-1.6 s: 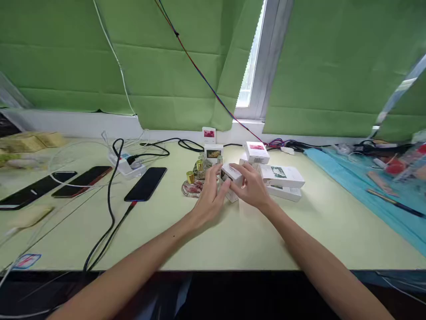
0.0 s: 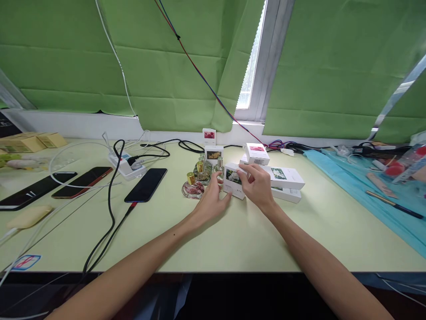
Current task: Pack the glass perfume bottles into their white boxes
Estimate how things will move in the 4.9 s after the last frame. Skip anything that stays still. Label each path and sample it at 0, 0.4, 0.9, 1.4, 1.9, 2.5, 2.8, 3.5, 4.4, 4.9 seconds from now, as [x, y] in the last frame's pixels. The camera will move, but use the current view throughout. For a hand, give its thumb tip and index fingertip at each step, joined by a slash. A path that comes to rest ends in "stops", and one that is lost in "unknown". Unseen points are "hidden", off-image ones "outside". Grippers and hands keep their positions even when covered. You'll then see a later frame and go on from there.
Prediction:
white box with green flower picture: [234, 181] [237, 178] [236, 173] [234, 167] [231, 163] [230, 162] stops
left hand: [232, 192]/[224, 174] [231, 192]/[225, 179] [231, 196]/[229, 191] stops
right hand: [239, 170]/[237, 168] [242, 169]/[242, 165] [240, 167]/[241, 164] [235, 164]/[236, 161] [232, 160]/[233, 159] [231, 159]/[232, 157] [231, 158]/[233, 157] [230, 158]/[229, 154] [218, 152]/[221, 148] [217, 151]/[218, 149]

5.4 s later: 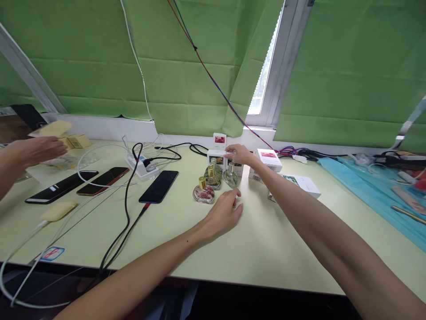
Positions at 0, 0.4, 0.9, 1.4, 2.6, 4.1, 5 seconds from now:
left hand: [240, 206]/[241, 199] [240, 205]/[241, 199] [240, 205]/[240, 199] [239, 205]/[239, 204] [240, 204]/[238, 210] stops
right hand: [225, 156]/[224, 154] [225, 156]/[223, 153] [226, 150]/[225, 149] [237, 160]/[234, 155] [237, 181]/[233, 164] [241, 182]/[239, 162] [239, 179]/[239, 163]

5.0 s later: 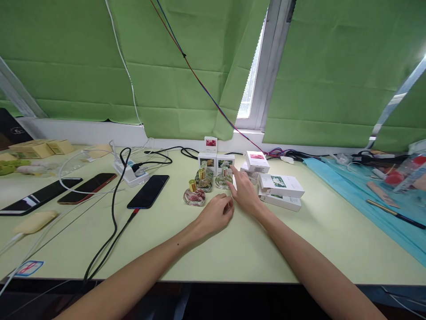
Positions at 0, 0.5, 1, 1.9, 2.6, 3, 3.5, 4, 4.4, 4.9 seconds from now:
white box with red flower picture: [257, 161] [257, 161] [256, 160] [249, 158] [223, 169] [223, 170] [227, 181] [229, 183] [230, 187] [230, 187]
left hand: [232, 207]/[230, 213] [231, 208]/[231, 212] [231, 208]/[231, 213] [234, 206]/[233, 206] [222, 181]/[224, 174] [230, 187]/[225, 172] [232, 191]/[222, 172] [233, 193]/[229, 172] stops
right hand: [230, 182]/[229, 166] [256, 160]/[262, 151] [247, 164]/[258, 156] [246, 163]/[253, 153] [229, 184]/[234, 165] [224, 193]/[236, 161] [227, 197]/[237, 159] [226, 195]/[232, 162] [225, 196]/[228, 165] [226, 196]/[232, 168]

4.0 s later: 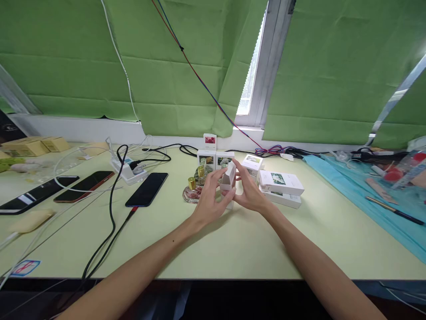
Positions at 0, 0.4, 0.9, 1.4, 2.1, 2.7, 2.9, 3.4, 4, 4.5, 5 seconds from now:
left hand: [232, 190]/[228, 169] [232, 191]/[230, 170] [232, 190]/[230, 171] [222, 181]/[222, 174] [228, 185]/[222, 179] [233, 190]/[226, 180] [234, 190]/[226, 180] [235, 190]/[226, 182] [235, 190]/[226, 183] [235, 190]/[226, 183] [236, 191]/[232, 181]
right hand: [225, 192]/[232, 159] [225, 193]/[228, 162] [225, 193]/[232, 165] [227, 189]/[235, 167] [231, 184]/[238, 168] [234, 182]/[239, 169] [236, 183]/[240, 169] [238, 184]/[237, 169] [237, 184]/[235, 169] [236, 183]/[234, 173] [237, 183]/[233, 171]

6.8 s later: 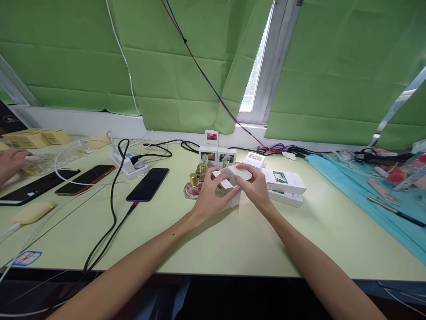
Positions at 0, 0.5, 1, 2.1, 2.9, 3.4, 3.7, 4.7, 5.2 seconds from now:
left hand: [238, 188]/[232, 184] [239, 190]/[232, 180] [237, 190]/[231, 178] [240, 193]/[232, 178] [231, 185]/[224, 167] [221, 177]/[222, 169] [221, 177]/[224, 169] [231, 189]/[229, 179] [234, 193]/[235, 184]
right hand: [238, 176]/[236, 169] [238, 176]/[237, 170] [237, 174]/[236, 169] [244, 172]/[240, 168] [243, 172]/[239, 169] [238, 173]/[238, 164] [237, 173]/[236, 164] [243, 169]/[241, 170] [244, 167]/[254, 183]

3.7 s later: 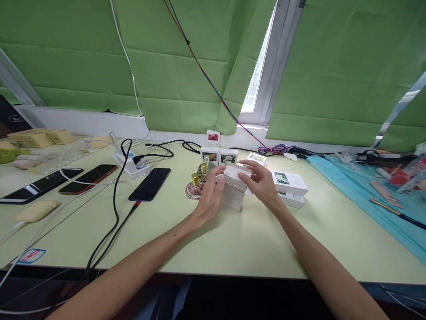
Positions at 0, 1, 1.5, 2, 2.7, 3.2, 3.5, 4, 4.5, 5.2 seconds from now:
white box with red flower picture: [235, 186] [236, 186] [238, 184] [238, 182] [234, 181] [234, 181] [234, 183] [236, 186] [237, 188] [244, 194]
left hand: [223, 177]/[226, 169] [233, 189]/[231, 179] [236, 193]/[237, 184] [237, 195]/[239, 182] [233, 187]/[236, 180] [231, 186]/[233, 181] [233, 191]/[237, 183] [238, 193]/[243, 185] [239, 194]/[244, 187] [243, 201]/[251, 192]
right hand: [239, 174]/[238, 164] [245, 169]/[243, 171] [246, 168]/[256, 183] [245, 168]/[253, 182] [244, 182]/[239, 176] [244, 183]/[241, 176] [243, 181]/[238, 175] [243, 181]/[237, 173] [245, 182]/[238, 175] [256, 156]/[246, 167]

